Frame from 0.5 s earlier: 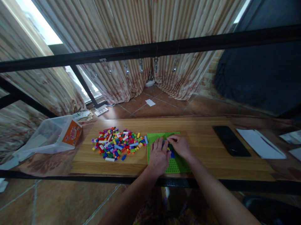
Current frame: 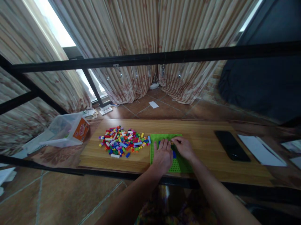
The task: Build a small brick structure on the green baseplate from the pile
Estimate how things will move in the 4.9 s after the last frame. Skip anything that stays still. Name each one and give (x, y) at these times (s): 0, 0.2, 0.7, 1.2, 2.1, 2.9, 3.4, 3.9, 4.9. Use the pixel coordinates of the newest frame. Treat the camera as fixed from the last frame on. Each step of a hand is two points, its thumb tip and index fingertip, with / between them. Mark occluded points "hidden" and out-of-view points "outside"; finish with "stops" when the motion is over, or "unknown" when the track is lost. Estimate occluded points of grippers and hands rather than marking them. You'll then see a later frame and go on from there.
small red brick: hidden hidden hidden hidden (156, 145) (177, 148) (173, 143) stops
left hand: (172, 151)/(171, 143) (172, 151)/(172, 143) (159, 154)/(157, 142) (134, 141)/(136, 138) (158, 146)/(156, 142) (171, 153)/(171, 150) (162, 149)/(165, 142) (169, 151)/(174, 144) (147, 165)/(149, 154)
right hand: (173, 139)/(172, 141) (185, 139)/(182, 141) (197, 156)/(195, 153) (196, 156)/(194, 153) (197, 154)/(194, 152) (178, 151)/(176, 147) (173, 145)/(172, 142) (173, 144)/(171, 143) (193, 152)/(192, 150)

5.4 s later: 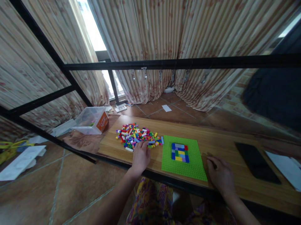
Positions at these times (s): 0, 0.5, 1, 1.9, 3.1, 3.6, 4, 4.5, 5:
long white brick: (129, 149) (129, 149) (129, 149) (129, 150) (132, 150) (152, 152) (171, 153) (177, 151) (179, 149)
left hand: (148, 149)/(150, 142) (150, 142)/(151, 142) (147, 142)/(148, 142) (124, 149)/(125, 144) (131, 153)/(132, 151) (150, 155)/(152, 153) (166, 153)/(171, 153) (173, 150)/(176, 150) (174, 148)/(177, 148)

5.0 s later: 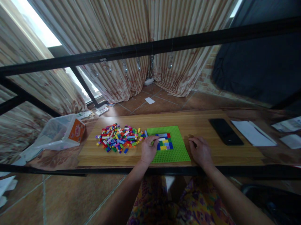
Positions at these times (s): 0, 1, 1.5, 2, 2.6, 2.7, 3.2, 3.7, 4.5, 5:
left hand: (157, 140)/(160, 139) (162, 138)/(165, 138) (163, 137)/(164, 138) (161, 139)/(163, 137) (163, 135)/(164, 133) (164, 135)/(165, 135) (164, 135)/(165, 136) (145, 138)/(148, 135) (164, 156)/(162, 146) (112, 159)/(111, 150)

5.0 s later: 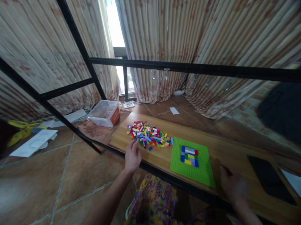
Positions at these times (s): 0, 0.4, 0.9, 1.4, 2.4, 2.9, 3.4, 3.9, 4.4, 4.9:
small pale yellow brick: hidden hidden hidden hidden (164, 138) (173, 140) (190, 155) (184, 151) stops
left hand: (139, 149)/(140, 141) (132, 140)/(133, 133) (134, 141)/(135, 132) stops
right hand: (219, 166)/(218, 165) (168, 148)/(165, 145) (166, 140)/(164, 138) (168, 141)/(165, 139) (164, 140)/(163, 139) (175, 143)/(173, 140) (192, 157)/(191, 155) (183, 153)/(184, 151) (187, 155)/(187, 152) (185, 156)/(182, 153)

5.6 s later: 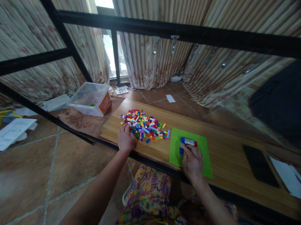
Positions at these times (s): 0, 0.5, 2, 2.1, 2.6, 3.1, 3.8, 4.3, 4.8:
green brick: hidden hidden hidden hidden hidden hidden (163, 141) (159, 147) (166, 152)
left hand: (131, 132)/(130, 124) (130, 132)/(130, 124) (130, 133)/(132, 126) (130, 133)/(132, 126) (130, 132)/(132, 126) (129, 133)/(132, 126) (130, 130)/(131, 126) (152, 144)/(153, 141) (163, 149)/(163, 151)
right hand: (185, 151)/(181, 145) (178, 151)/(175, 144) (142, 137)/(141, 133) (144, 137)/(142, 133) (146, 136)/(145, 133) (137, 137)/(138, 136) (162, 142)/(159, 139) (160, 149)/(157, 145) (165, 154)/(162, 150)

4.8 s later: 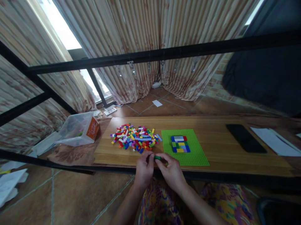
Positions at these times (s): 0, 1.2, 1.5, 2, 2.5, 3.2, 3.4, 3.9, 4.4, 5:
green brick: (158, 157) (178, 144) (178, 144) hidden hidden (178, 145) stops
left hand: (154, 155)/(155, 157) (154, 141)/(156, 139) (175, 149)/(176, 142) (179, 150)/(178, 142) (180, 151)/(178, 142) (158, 159)/(158, 147) (145, 164)/(144, 153) (139, 157)/(137, 150) (142, 152)/(142, 149) (140, 155)/(141, 152)
right hand: (157, 160)/(154, 157) (180, 142)/(179, 140) (180, 141)/(179, 139) (182, 138)/(182, 136) (180, 139)/(180, 136) (200, 150)/(197, 144) (199, 159)/(196, 153) (200, 163)/(198, 156) stops

